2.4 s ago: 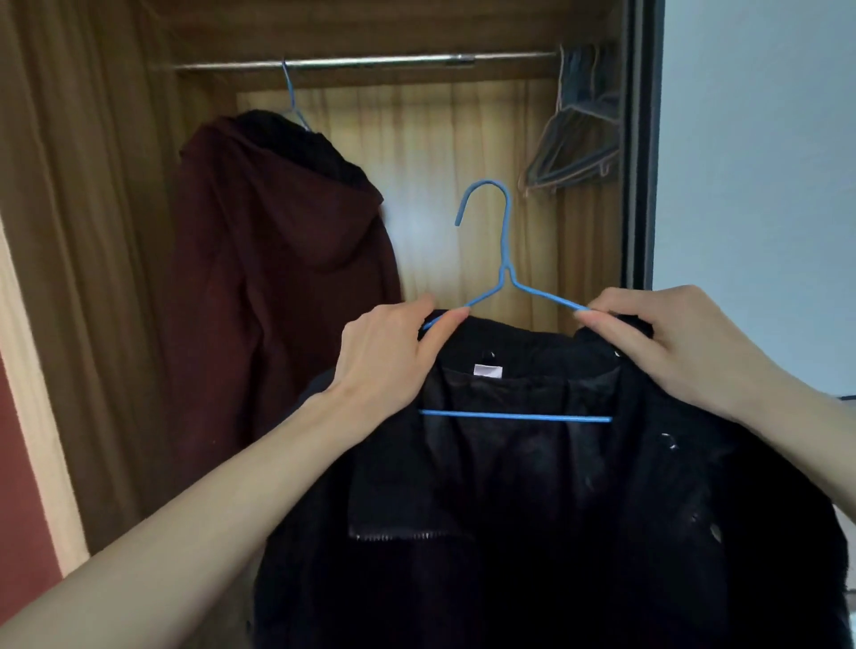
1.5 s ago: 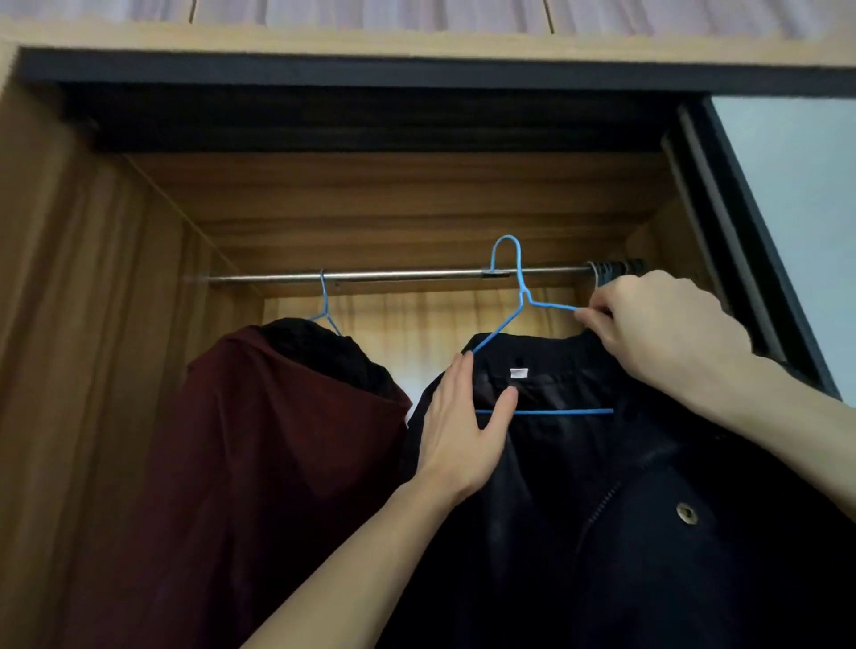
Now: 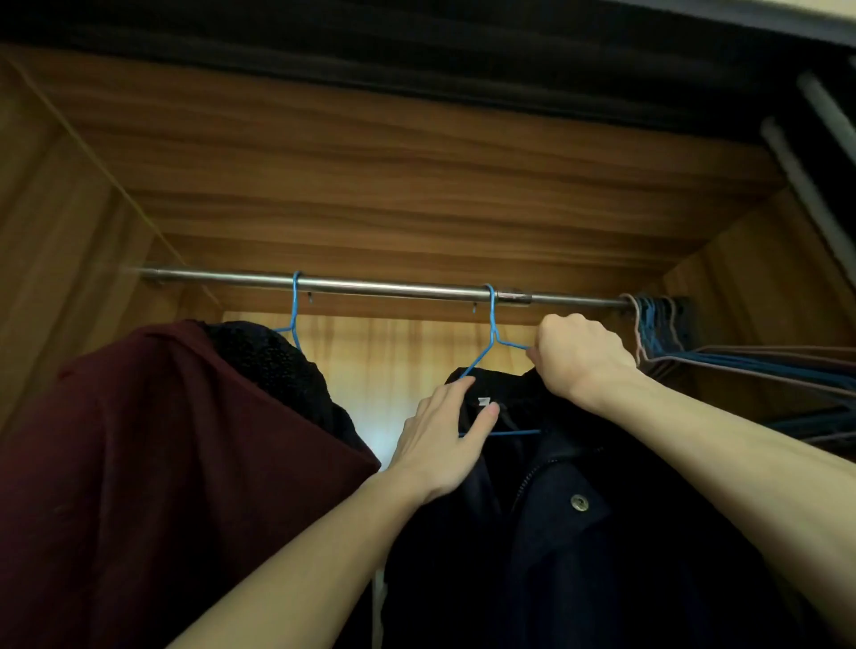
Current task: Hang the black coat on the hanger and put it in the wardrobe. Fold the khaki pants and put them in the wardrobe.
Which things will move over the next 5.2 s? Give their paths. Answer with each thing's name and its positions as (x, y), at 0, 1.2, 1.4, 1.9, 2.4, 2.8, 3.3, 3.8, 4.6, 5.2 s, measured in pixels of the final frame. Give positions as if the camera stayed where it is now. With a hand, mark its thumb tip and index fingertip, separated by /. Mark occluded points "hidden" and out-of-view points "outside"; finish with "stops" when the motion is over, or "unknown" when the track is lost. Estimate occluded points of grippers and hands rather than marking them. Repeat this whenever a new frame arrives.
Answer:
black coat: (562, 535) outside outside outside outside outside hidden hidden hidden hidden
blue wire hanger: (495, 343) (516, 352) (516, 352) (516, 352) hidden hidden hidden hidden hidden hidden
left hand: (492, 403)/(476, 374) outside unknown
right hand: (543, 351)/(550, 350) outside unknown

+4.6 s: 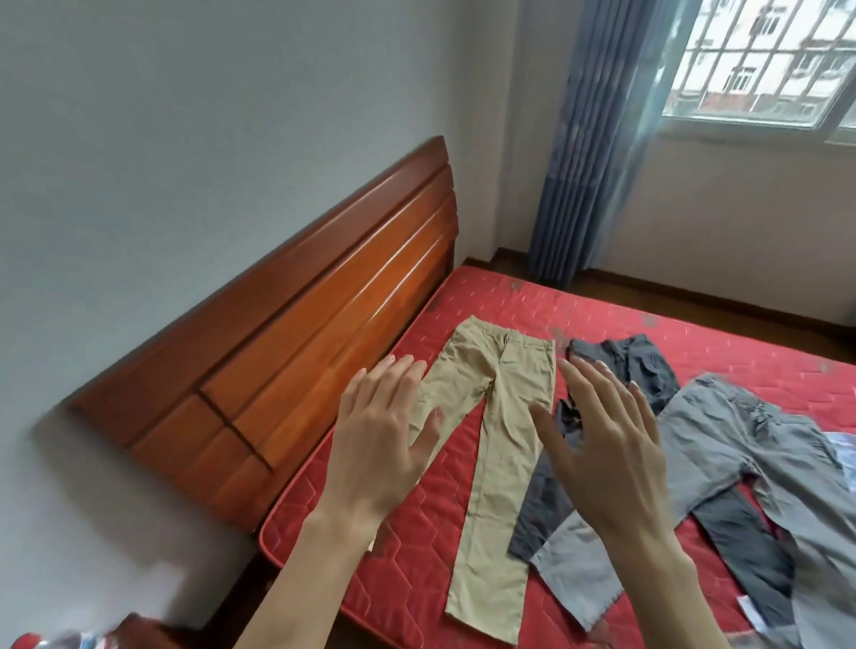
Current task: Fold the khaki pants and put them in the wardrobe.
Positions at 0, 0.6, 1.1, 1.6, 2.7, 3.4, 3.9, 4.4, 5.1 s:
khaki pants: (502, 435) (502, 435) (502, 435) (502, 435) (493, 399) (493, 376) (511, 347) (552, 356) (717, 212)
left hand: (442, 405)/(420, 365) (486, 297)/(470, 278) (472, 280)/(466, 268) (486, 306)/(483, 298) (468, 349)/(456, 332) (479, 330)/(474, 328) (499, 291)/(499, 284) (542, 284)/(540, 282) (663, 75)/(655, 116)
right hand: (538, 408)/(566, 363) (545, 307)/(567, 289) (531, 294)/(556, 281) (534, 313)/(552, 310) (531, 376)/(546, 370) (528, 338)/(528, 335) (560, 292)/(556, 300) (622, 287)/(626, 295) outside

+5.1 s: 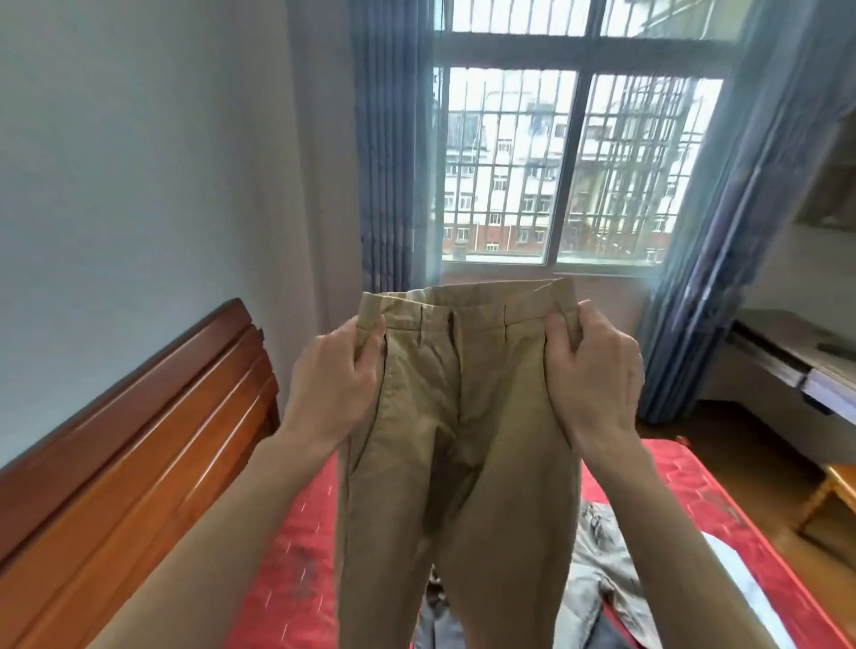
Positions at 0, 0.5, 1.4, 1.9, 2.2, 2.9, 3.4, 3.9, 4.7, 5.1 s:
khaki pants: (461, 482) (464, 507) (393, 538) (374, 544) (378, 540) (293, 494) (297, 347) (314, 365) (338, 638) outside
left hand: (380, 321)/(383, 359) (410, 369)/(415, 424) (358, 371)/(379, 371) (331, 375)/(326, 361) (299, 326)/(326, 340) (252, 341)/(251, 371) (263, 213)/(270, 230) (275, 324)/(283, 317) outside outside
right hand: (558, 312)/(570, 350) (484, 369)/(497, 388) (473, 383)/(503, 347) (442, 361)/(441, 400) (415, 356)/(420, 360) (329, 374)/(330, 368) (334, 227)/(332, 236) (343, 340)/(338, 330) outside outside

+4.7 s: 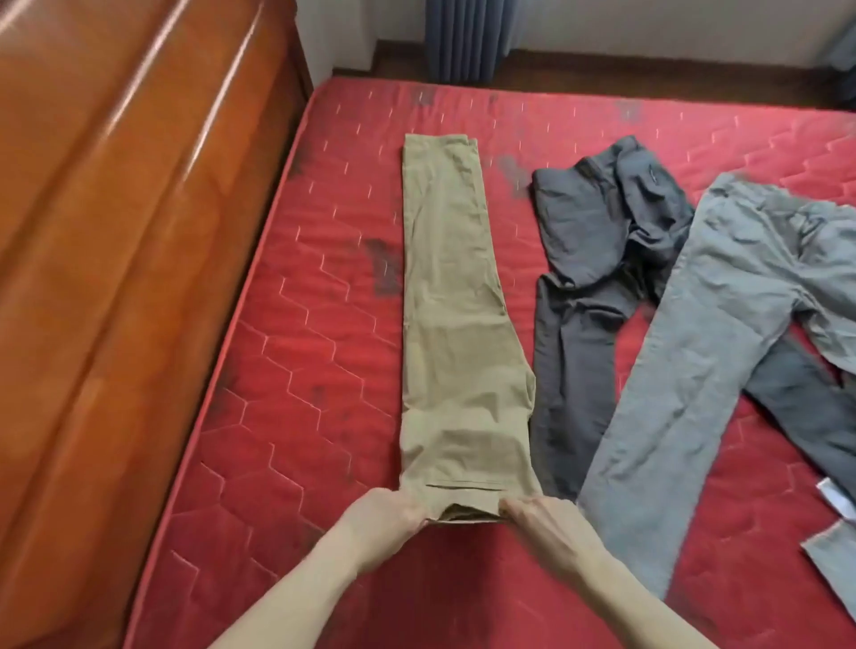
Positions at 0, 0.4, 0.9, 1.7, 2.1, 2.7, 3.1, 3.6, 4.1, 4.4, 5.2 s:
khaki pants: (457, 341) (461, 358) (462, 369) (462, 369) (462, 369) (463, 376) (461, 345) (461, 337) (461, 332) (460, 340) (460, 327)
left hand: (400, 539)/(407, 536) (441, 514)/(445, 489) (475, 452)/(463, 414) (424, 511)/(446, 481) (414, 506)/(436, 476) (426, 504)/(439, 470) (427, 430)/(406, 456) (418, 404)/(412, 426) (468, 429)/(467, 395) (468, 428)/(465, 389) (421, 444)/(450, 406)
right hand: (518, 514)/(510, 514) (496, 515)/(493, 506) (493, 427)/(514, 399) (513, 519)/(490, 489) (530, 518)/(503, 489) (513, 474)/(506, 470) (516, 425)/(510, 426) (512, 402)/(515, 410) (517, 409)/(528, 391) (478, 414)/(488, 381) (520, 463)/(502, 407)

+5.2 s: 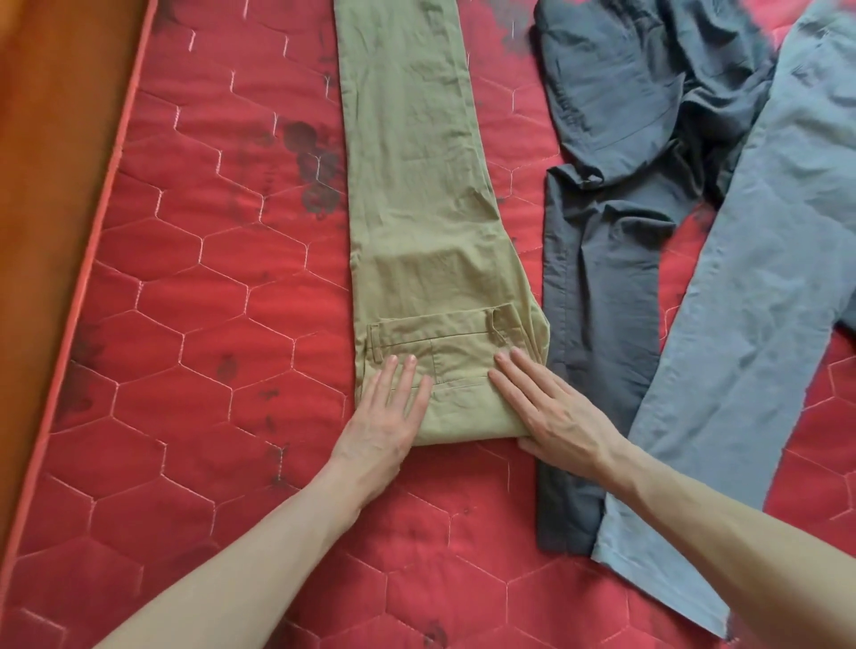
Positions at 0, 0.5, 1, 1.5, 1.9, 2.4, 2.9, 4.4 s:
khaki pants: (435, 254) (430, 296) (426, 359) (425, 335) (423, 331) (423, 330) (422, 335) (423, 405)
left hand: (384, 428)/(423, 371) (361, 512)/(412, 469) (353, 456)/(357, 455) (365, 441)/(326, 416) (387, 440)/(362, 392) (419, 460)/(402, 398) (375, 534)/(393, 447) (333, 446)/(349, 438)
right hand: (527, 443)/(499, 367) (546, 488)/(530, 469) (525, 466)/(530, 472) (516, 417)/(518, 429) (468, 445)/(474, 395) (458, 447)/(466, 395) (467, 512)/(472, 422) (534, 415)/(529, 442)

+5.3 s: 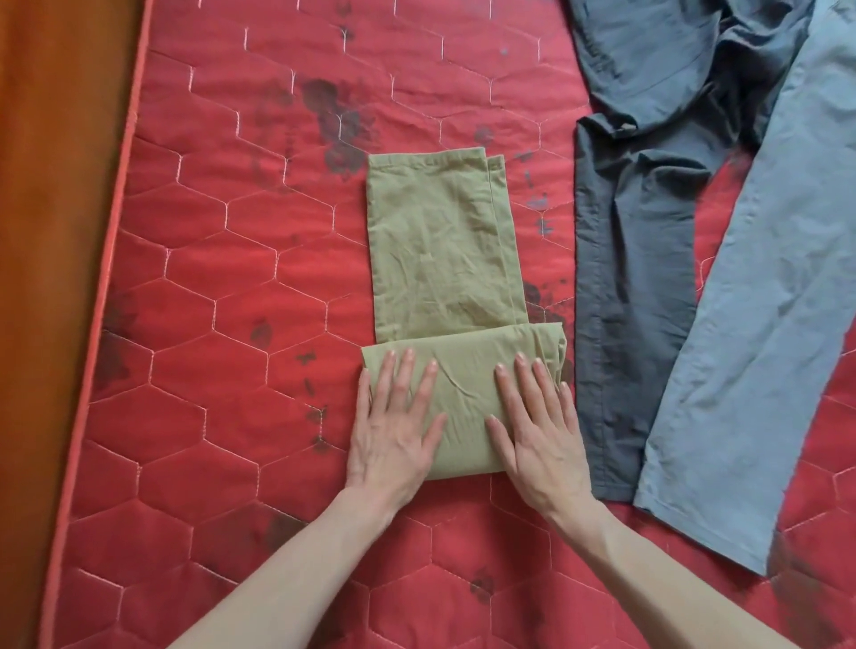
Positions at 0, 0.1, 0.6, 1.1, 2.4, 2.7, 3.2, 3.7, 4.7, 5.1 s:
khaki pants: (455, 341) (453, 342) (457, 345) (459, 346) (449, 393) (448, 395) (448, 393) (450, 362) (436, 283) (435, 276)
left hand: (440, 413)/(428, 363) (442, 414)/(428, 360) (447, 488)/(449, 386) (436, 468)/(448, 383) (399, 407)/(326, 381) (387, 422)/(343, 372) (345, 455)/(414, 419) (344, 392)/(353, 358) (405, 290)/(346, 306) (406, 295)/(376, 315)
right hand: (494, 418)/(505, 368) (491, 417)/(505, 364) (483, 446)/(503, 370) (545, 463)/(518, 404) (516, 388)/(552, 353) (519, 407)/(551, 351) (529, 466)/(505, 400) (533, 375)/(563, 310) (485, 261)/(519, 278) (480, 269)/(500, 279)

